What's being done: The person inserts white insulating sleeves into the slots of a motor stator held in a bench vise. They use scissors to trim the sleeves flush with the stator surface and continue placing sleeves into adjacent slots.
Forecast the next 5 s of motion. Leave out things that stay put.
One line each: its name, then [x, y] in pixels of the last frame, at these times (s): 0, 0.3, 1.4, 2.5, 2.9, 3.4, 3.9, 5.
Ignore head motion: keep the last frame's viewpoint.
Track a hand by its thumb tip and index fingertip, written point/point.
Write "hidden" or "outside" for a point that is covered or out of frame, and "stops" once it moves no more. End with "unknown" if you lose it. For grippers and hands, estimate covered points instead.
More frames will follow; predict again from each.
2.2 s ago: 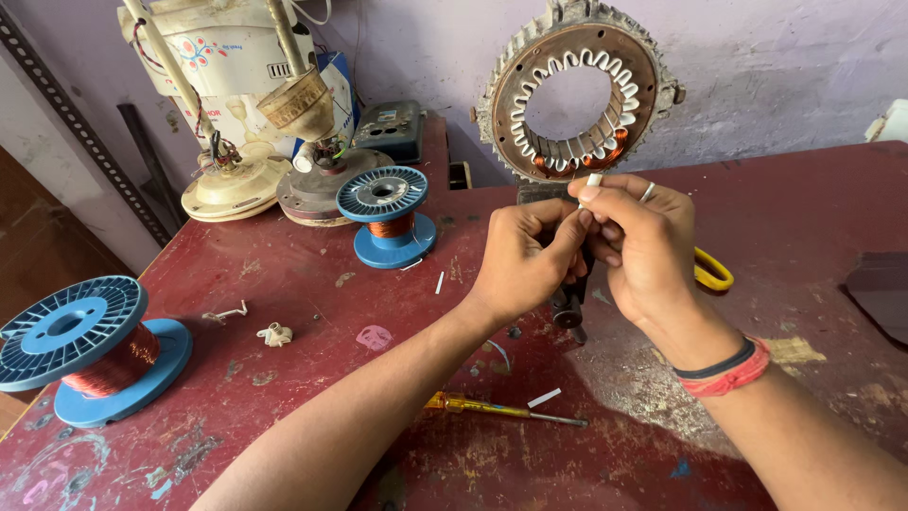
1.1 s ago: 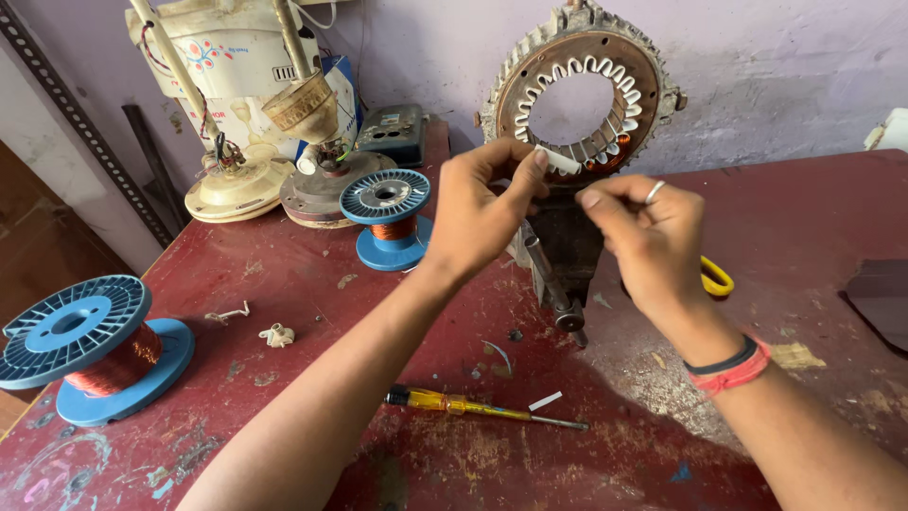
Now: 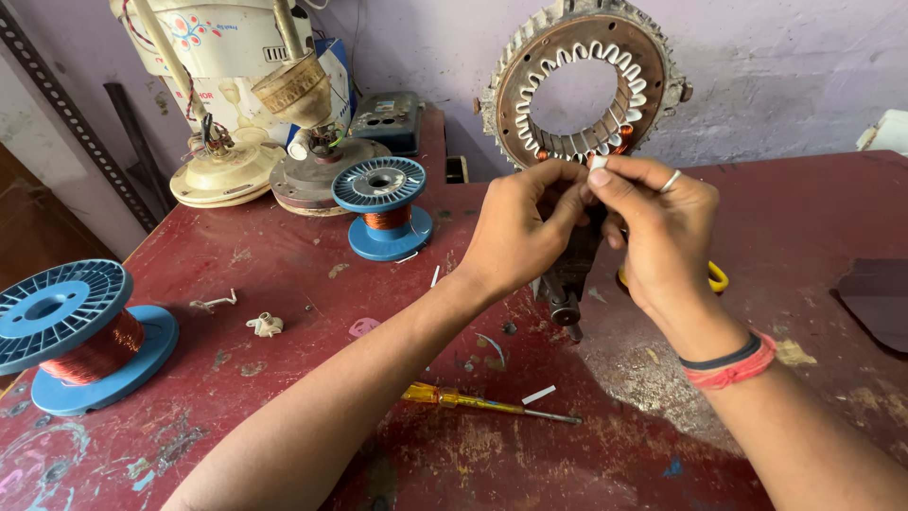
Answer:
small white insulating sleeve: [597, 166] [593, 161] [604, 188] [599, 170] [591, 180] [580, 193] [587, 184] [593, 178]
left hand: [588, 187]/[590, 177] [586, 182]/[592, 184] [599, 211]/[597, 223] [497, 220]/[483, 213] [568, 182]/[557, 176] [551, 190]/[552, 170] [564, 186]/[560, 177] [565, 166]/[571, 152]
right hand: [602, 177]/[601, 165] [609, 177]/[603, 165] [615, 187]/[616, 196] [591, 189]/[589, 173] [566, 199]/[572, 179] [572, 198]/[583, 164] [587, 188]/[640, 128] [598, 182]/[644, 122]

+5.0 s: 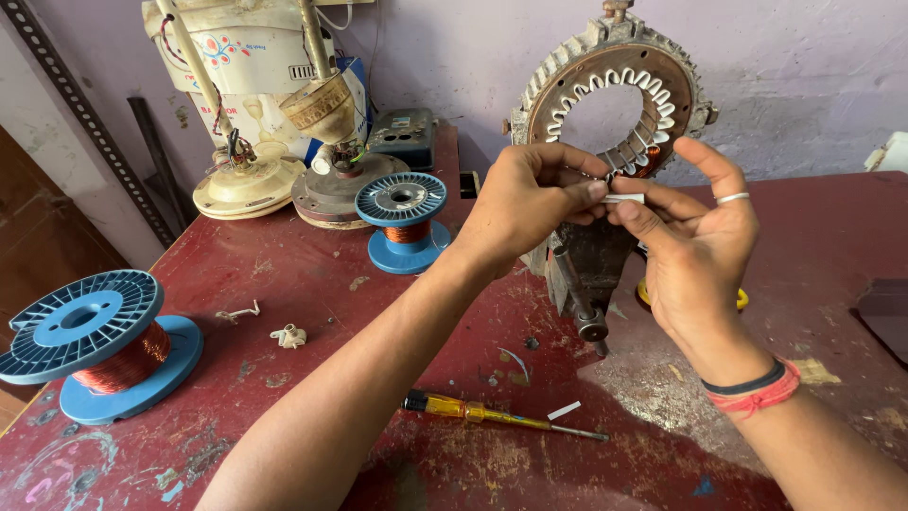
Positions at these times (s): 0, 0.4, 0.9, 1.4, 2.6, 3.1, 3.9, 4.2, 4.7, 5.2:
small white insulating sleeve: [624, 199] [627, 204] [623, 200] [665, 171] [600, 187] hidden hidden hidden [612, 171] [613, 169]
left hand: [599, 186]/[603, 173] [610, 189]/[611, 177] [605, 197]/[619, 190] [557, 210]/[540, 206] [567, 218]/[556, 249] [579, 181]/[599, 149] [625, 137]/[634, 165] [631, 164]/[620, 161] [559, 162]/[556, 145] [465, 104]/[457, 74]
right hand: [631, 203]/[677, 145] [631, 206]/[659, 167] [637, 206]/[638, 196] [678, 180]/[683, 176] [577, 216]/[586, 200] [588, 202]/[598, 189] [578, 186]/[593, 179] [573, 215]/[598, 212] [586, 202]/[604, 186] [599, 195]/[609, 170]

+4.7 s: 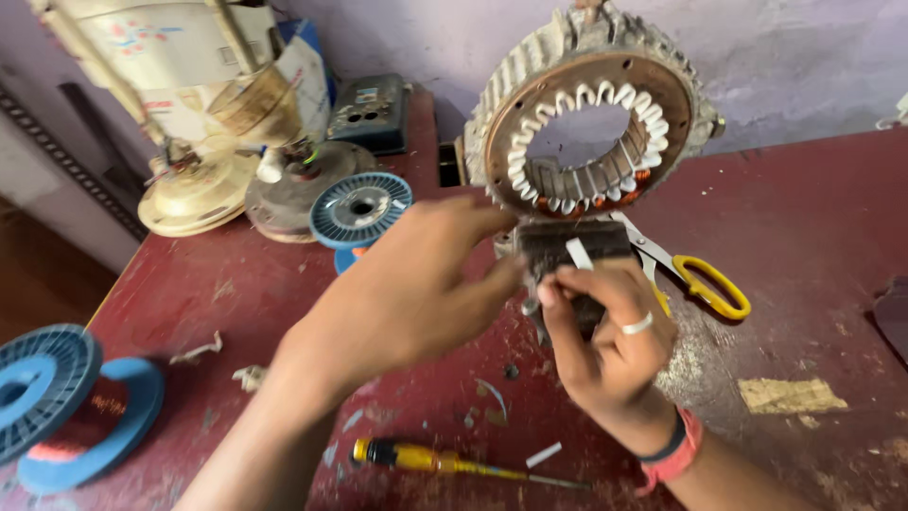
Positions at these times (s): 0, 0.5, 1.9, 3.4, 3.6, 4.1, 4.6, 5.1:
small white insulating sleeve: [579, 255] [579, 255] [576, 175] [570, 167] [572, 167] [583, 174] [580, 169] [562, 172]
left hand: [513, 268]/[516, 230] [410, 192]/[402, 148] [427, 123]/[445, 123] [486, 99]/[533, 165] [491, 105]/[539, 154] [469, 109]/[521, 148] [484, 68]/[553, 141] [514, 73]/[557, 124]
right hand: [551, 286]/[569, 275] [564, 284]/[573, 261] [549, 192]/[550, 208] [535, 189]/[550, 187] [537, 188]/[552, 186] [550, 204]/[559, 187] [552, 199]/[556, 167] [533, 197]/[538, 177]

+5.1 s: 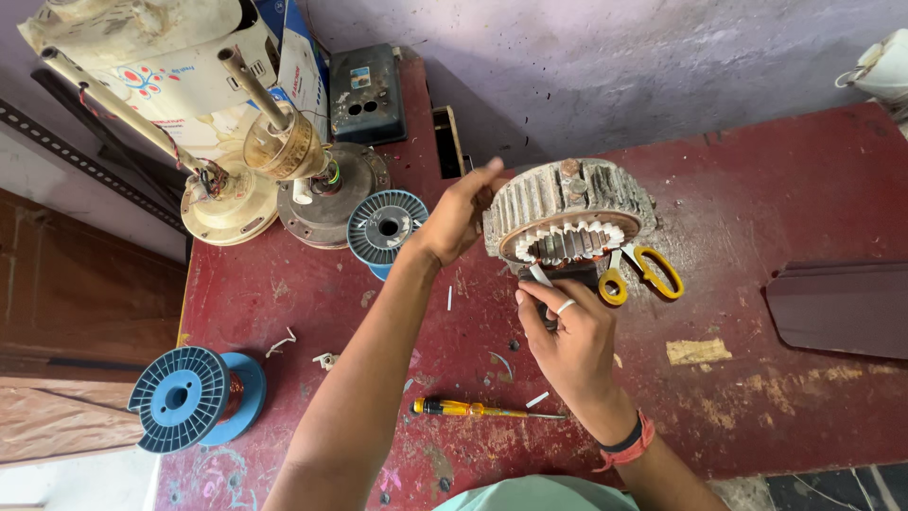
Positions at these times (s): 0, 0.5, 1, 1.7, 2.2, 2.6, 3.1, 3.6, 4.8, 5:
small white insulating sleeve: [541, 275] [566, 255] hidden hidden hidden hidden [566, 257] [562, 252] [829, 196] [678, 127]
left hand: [499, 160]/[536, 192] [505, 188]/[529, 188] [484, 160]/[541, 201] [481, 158]/[547, 188] [504, 163]/[545, 195] [503, 165]/[541, 189] [480, 160]/[535, 210] [479, 164]/[532, 205] [543, 281]/[533, 296] [543, 273]/[543, 305]
right hand: [522, 295]/[524, 280] [536, 280]/[547, 262] [540, 257]/[547, 250] [541, 249]/[546, 243] [555, 242]/[563, 241] [554, 240]/[560, 238] [542, 276]/[547, 262] [540, 274]/[546, 268] [813, 216]/[826, 213] [670, 147]/[682, 127]

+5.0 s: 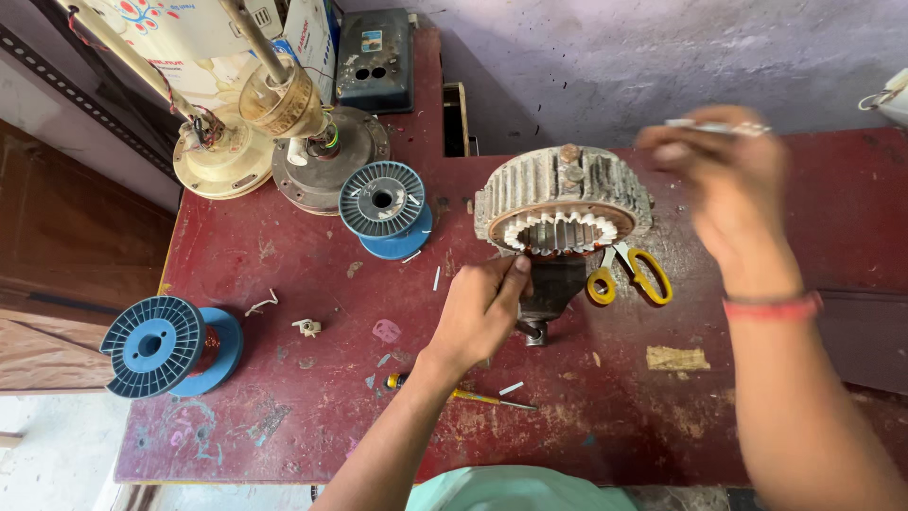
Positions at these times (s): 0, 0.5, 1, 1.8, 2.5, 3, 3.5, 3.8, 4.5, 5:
left hand: [524, 260]/[520, 294] [528, 244]/[534, 286] [551, 262]/[524, 295] [543, 258]/[528, 284] [542, 257]/[527, 286] [538, 257]/[525, 279] [545, 260]/[527, 282] [538, 257]/[526, 281] [542, 256]/[527, 281] [535, 255]/[524, 282]
right hand: [673, 145]/[687, 125] [555, 167]/[544, 173] [564, 163]/[548, 166] [557, 160]/[529, 164] [547, 158]/[526, 165] [558, 157]/[530, 162] [542, 155]/[532, 161] stops

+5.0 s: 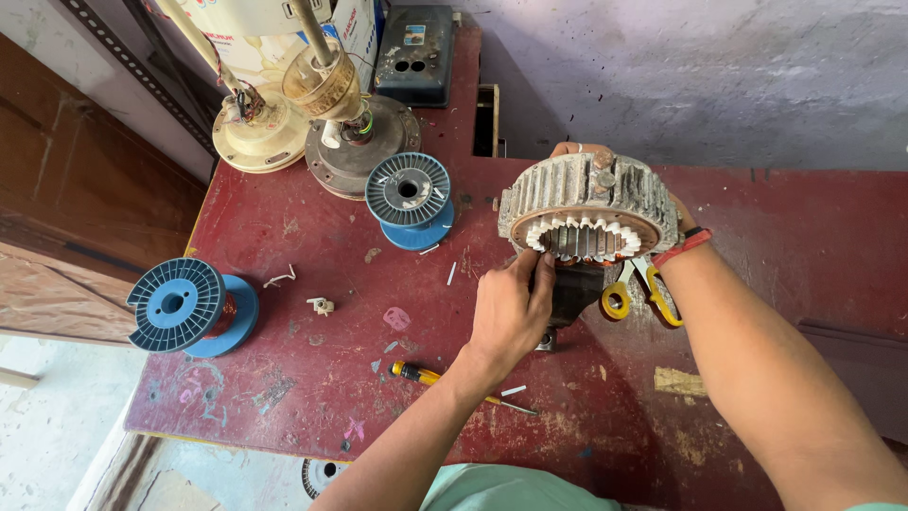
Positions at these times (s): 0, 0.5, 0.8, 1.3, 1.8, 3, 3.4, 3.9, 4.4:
small white insulating sleeve: hidden hidden hidden hidden hidden [608, 271] [599, 252] [592, 247] [585, 240]
left hand: [550, 258]/[536, 283] [561, 266]/[544, 285] [552, 263]/[541, 276] [549, 262]/[540, 278] [541, 257]/[533, 282] [487, 197]/[524, 154] [455, 150]/[532, 164] [479, 147]/[551, 187] [488, 143]/[554, 184]
right hand: [570, 166]/[555, 170] [568, 167]/[556, 168] [568, 168]/[556, 170] [568, 172]/[558, 173] [572, 171]/[564, 172] [554, 287]/[581, 276] [551, 260]/[569, 257] [549, 256]/[565, 259] [547, 254]/[565, 258]

